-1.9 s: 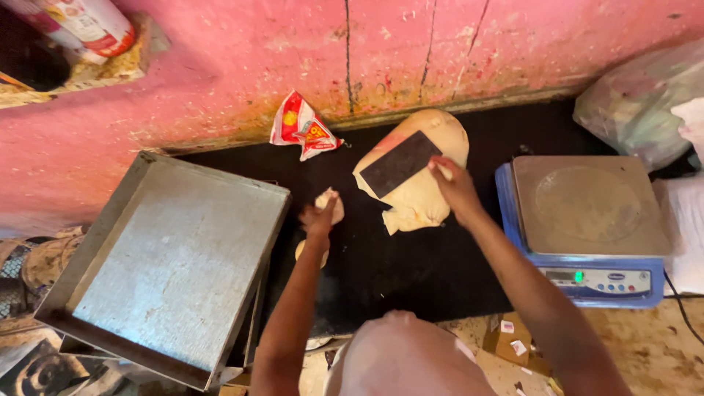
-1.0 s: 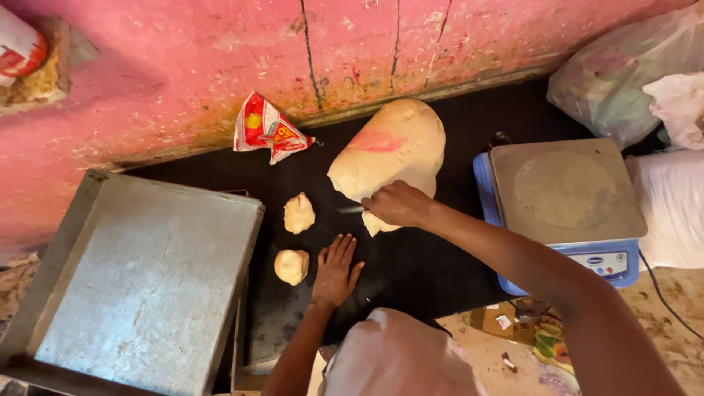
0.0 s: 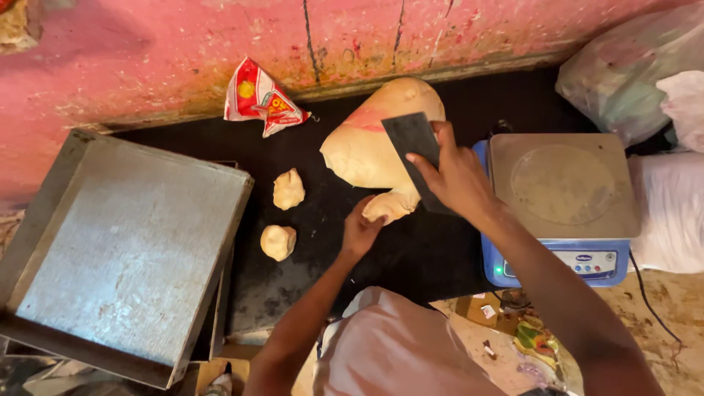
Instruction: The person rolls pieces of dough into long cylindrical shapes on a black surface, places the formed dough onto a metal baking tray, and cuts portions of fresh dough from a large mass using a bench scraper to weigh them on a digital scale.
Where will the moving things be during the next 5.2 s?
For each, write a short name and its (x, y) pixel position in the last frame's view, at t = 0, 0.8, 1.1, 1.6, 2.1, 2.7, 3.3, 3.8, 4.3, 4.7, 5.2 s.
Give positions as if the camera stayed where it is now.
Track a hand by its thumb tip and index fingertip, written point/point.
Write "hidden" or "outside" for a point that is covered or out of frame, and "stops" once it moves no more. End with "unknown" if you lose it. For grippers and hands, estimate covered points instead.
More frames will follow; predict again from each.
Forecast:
black rectangular bench scraper: (418, 157) (395, 117) stops
lumpy dough portion: (391, 206) (373, 220) (389, 220) (446, 214) (541, 182) (541, 182) (544, 180) (555, 184) stops
small dough scrap: hidden hidden hidden (570, 288) (613, 274) (574, 183) (543, 214) (470, 231) (407, 256) (502, 212) hidden
left hand: (386, 217)/(375, 197) (381, 237)/(368, 202) (410, 245)/(381, 188) (440, 216)/(459, 199) (489, 188)/(498, 146) (382, 233)/(381, 215) (518, 202)/(539, 190) (466, 237)/(474, 228) (409, 250)/(409, 249) (384, 179)/(388, 167) (405, 190)/(411, 168)
right hand: (413, 161)/(435, 131) (398, 191)/(402, 158) (396, 218)/(392, 208) (595, 278)/(574, 269) (637, 281)/(631, 265) (553, 178)/(559, 172) (533, 214)/(539, 213) (479, 238)/(492, 216) (411, 258)/(412, 260) (497, 239)/(536, 202) (447, 217)/(473, 174)

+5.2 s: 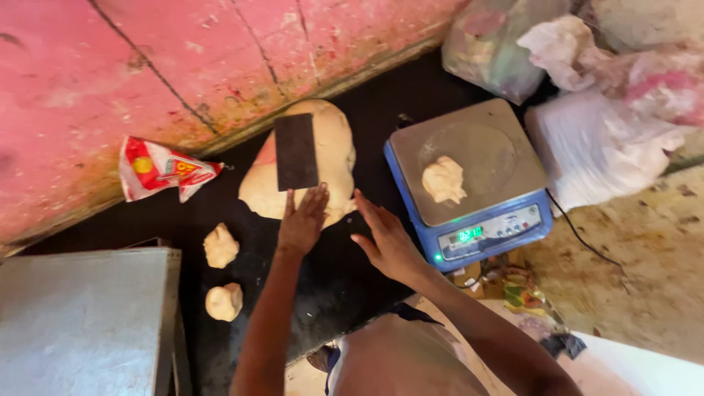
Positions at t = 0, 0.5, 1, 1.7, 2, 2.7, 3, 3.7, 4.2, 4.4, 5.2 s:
black rectangular bench scraper: (296, 152) (296, 152) (296, 152) (296, 152) (296, 152) (296, 152) (287, 148) (288, 195) (291, 191) (319, 165) (340, 213)
lumpy dough portion: (443, 179) (443, 179) (443, 179) (357, 224) (271, 302) (178, 212) stops
lumpy dough portion: hidden hidden hidden hidden hidden hidden hidden (337, 215) (331, 220) (324, 224) (317, 247)
left hand: (327, 215)/(325, 193) (276, 293)/(276, 281) (277, 315)/(272, 299) (300, 297)/(278, 267) (226, 321)/(246, 279) (232, 333)/(220, 318) (291, 269)/(286, 255) (330, 215)/(318, 223) (325, 229)/(309, 229) (319, 244)/(299, 232) (316, 251)/(305, 235)
right hand: (356, 237)/(360, 191) (411, 226)/(449, 187) (315, 232)/(324, 198) (367, 241)/(365, 216) (268, 340)/(235, 310) (248, 214)/(248, 188) (284, 150)/(308, 117) (306, 200)/(290, 197) (295, 203)/(298, 197) (329, 178)/(337, 162) (334, 210)/(342, 188)

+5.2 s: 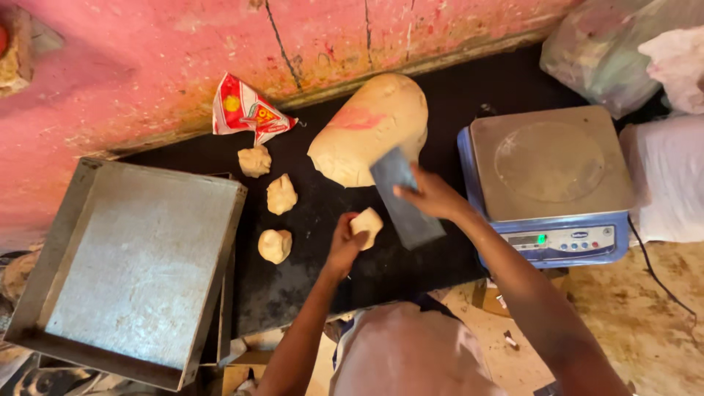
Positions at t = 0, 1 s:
black rectangular bench scraper: (406, 198) (427, 165)
lumpy dough portion: (366, 227) (517, 163)
left hand: (367, 229)/(361, 211) (352, 253)/(347, 233)
right hand: (399, 194)/(411, 175) (422, 207)/(429, 188)

